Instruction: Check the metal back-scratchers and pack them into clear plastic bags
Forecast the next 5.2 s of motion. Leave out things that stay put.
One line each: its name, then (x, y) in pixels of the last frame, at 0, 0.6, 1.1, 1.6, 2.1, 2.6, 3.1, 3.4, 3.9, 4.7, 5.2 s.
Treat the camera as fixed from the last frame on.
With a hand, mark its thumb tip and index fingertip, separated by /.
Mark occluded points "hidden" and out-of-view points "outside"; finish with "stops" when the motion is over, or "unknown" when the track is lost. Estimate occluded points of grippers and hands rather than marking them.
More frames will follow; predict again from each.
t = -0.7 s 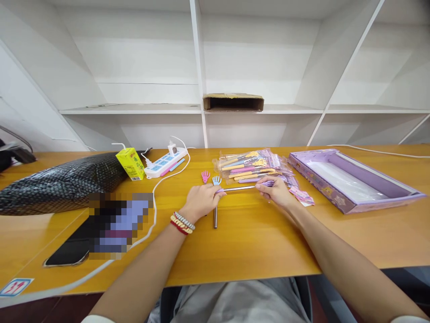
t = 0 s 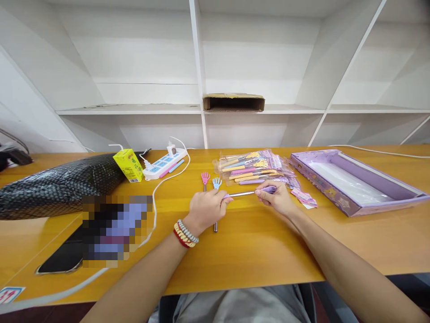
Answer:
purple metal back-scratcher: (241, 194) (242, 192) (241, 192) (244, 194) (246, 193) (246, 193) (245, 193) (245, 193) (243, 192) (242, 194) (238, 207)
left hand: (229, 198)/(223, 199) (230, 197)/(225, 196) (230, 197)/(225, 197) (234, 200)/(226, 199) (237, 199)/(229, 197) (237, 198)/(230, 197) (236, 197)/(232, 194) (236, 198)/(232, 195) (235, 197)/(230, 196) (233, 199)/(232, 193) (222, 205)/(223, 207)
right hand: (256, 193)/(258, 193) (259, 189)/(259, 191) (258, 190)/(258, 191) (259, 192)/(259, 191) (260, 192)/(261, 190) (259, 192)/(261, 191) (260, 191)/(259, 189) (260, 190)/(259, 189) (258, 192)/(258, 189) (260, 192)/(256, 195) (250, 215)/(250, 216)

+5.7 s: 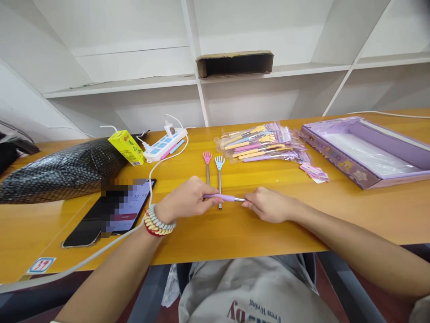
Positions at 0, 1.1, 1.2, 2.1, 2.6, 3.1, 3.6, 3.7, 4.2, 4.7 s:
purple metal back-scratcher: (238, 199) (265, 162) (264, 163) (260, 167) (241, 161) (240, 170) (242, 174) stops
left hand: (223, 199)/(220, 206) (255, 173)/(244, 189) (256, 175)/(245, 191) (251, 176)/(242, 182) (231, 167)/(230, 168) (230, 175)/(226, 174) (233, 177)/(228, 178) (234, 178)/(228, 179) (235, 179)/(228, 180) (235, 179)/(230, 183)
right hand: (245, 205)/(252, 209) (306, 122)/(297, 136) (303, 124)/(295, 139) (289, 137)/(285, 150) (258, 162)/(259, 162) (259, 171)/(258, 171) (256, 171)/(259, 175) stops

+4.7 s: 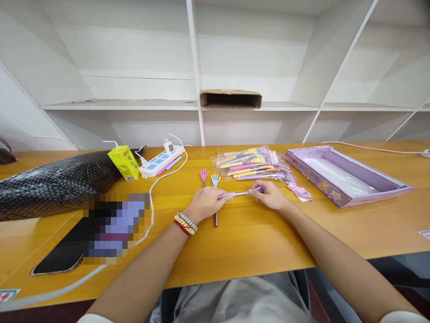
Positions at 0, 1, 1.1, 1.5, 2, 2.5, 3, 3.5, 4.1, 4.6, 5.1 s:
purple metal back-scratcher: (239, 194) (239, 195) (239, 194) (239, 194) (240, 194) (240, 194) (241, 194) (236, 191) (235, 191) (231, 185) (224, 180)
left hand: (232, 197)/(226, 201) (233, 197)/(226, 203) (232, 197)/(226, 202) (232, 197)/(226, 202) (232, 198)/(227, 199) (233, 198)/(228, 199) (231, 197)/(226, 197) (227, 194)/(230, 194) (224, 193)/(230, 193) (222, 191)/(227, 184) (216, 188)/(218, 184)
right hand: (249, 191)/(252, 194) (250, 192)/(253, 193) (250, 193)/(253, 194) (250, 194)/(253, 196) (250, 194)/(254, 195) (251, 193)/(254, 195) (251, 194)/(254, 195) (261, 177)/(257, 183) (273, 169)/(262, 179) (288, 171)/(289, 174) (296, 169)/(293, 167)

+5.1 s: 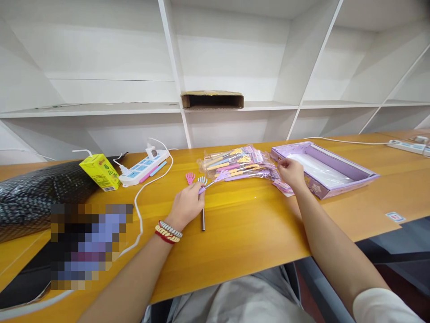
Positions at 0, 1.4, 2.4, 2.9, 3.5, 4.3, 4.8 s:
purple metal back-scratcher: (210, 184) (203, 184) (206, 182) (213, 189) (216, 191) (219, 190) (225, 190)
clear plastic bag: (273, 160) hidden (234, 186) (241, 176) (243, 166) (239, 165) (239, 167)
left hand: (202, 193)/(204, 189) (197, 191)/(199, 189) (207, 188)/(207, 194) (210, 196)/(211, 196) (213, 197)/(214, 199) (219, 198)/(219, 190) (227, 202)/(213, 174)

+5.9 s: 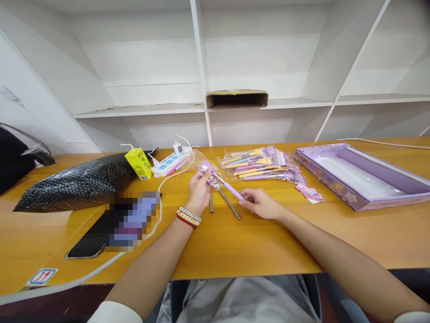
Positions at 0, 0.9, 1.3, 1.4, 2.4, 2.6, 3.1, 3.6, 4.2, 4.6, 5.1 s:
purple metal back-scratcher: (221, 180) (219, 186) (219, 179) (218, 177) (223, 175) (222, 174) (215, 174) (222, 166) (223, 166) (229, 169) (230, 172)
clear plastic bag: (200, 165) (208, 177) (217, 177) (216, 178) (222, 177) (224, 177) (217, 178) (219, 164) (216, 158) (225, 165) (228, 168)
left hand: (212, 170)/(212, 169) (221, 173)/(221, 175) (236, 182)/(238, 187) (235, 182)/(237, 187) (237, 185)/(238, 191) (239, 188)/(239, 189) (227, 184)/(228, 183) (240, 192)/(241, 187) (245, 196)/(243, 187) (243, 194)/(241, 188) (246, 200)/(242, 192)
right hand: (240, 204)/(240, 203) (242, 212)/(234, 195) (243, 205)/(238, 188) (243, 206)/(237, 189) (242, 203)/(241, 178) (242, 203)/(239, 180) (242, 217)/(234, 200) (241, 199)/(243, 201) (242, 195)/(243, 190) (242, 194)/(247, 199) (241, 196)/(247, 201)

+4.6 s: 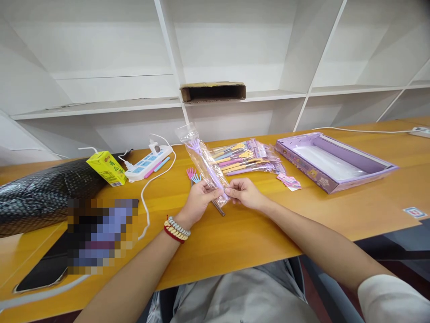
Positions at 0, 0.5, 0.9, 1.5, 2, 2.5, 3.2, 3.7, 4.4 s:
purple metal back-scratcher: (208, 167) (210, 170) (217, 169) (217, 168) (214, 172) (209, 172) (187, 167) (154, 167) (177, 163)
clear plastic bag: (204, 163) (207, 166) (214, 164) (214, 162) (211, 169) (206, 169) (185, 166) (150, 165) (171, 159)
left hand: (225, 192)/(222, 185) (228, 197)/(224, 189) (226, 200)/(225, 193) (230, 201)/(230, 197) (229, 202)/(230, 194) (224, 195)/(223, 188) (209, 182)/(205, 179) (189, 174)/(185, 171) (200, 180)/(197, 176)
right hand: (224, 192)/(230, 196) (224, 193)/(230, 198) (225, 197)/(231, 205) (226, 197)/(233, 207) (227, 196)/(232, 206) (230, 189)/(240, 197) (252, 179)/(250, 179) (243, 187)/(241, 187) (224, 209)/(218, 199)

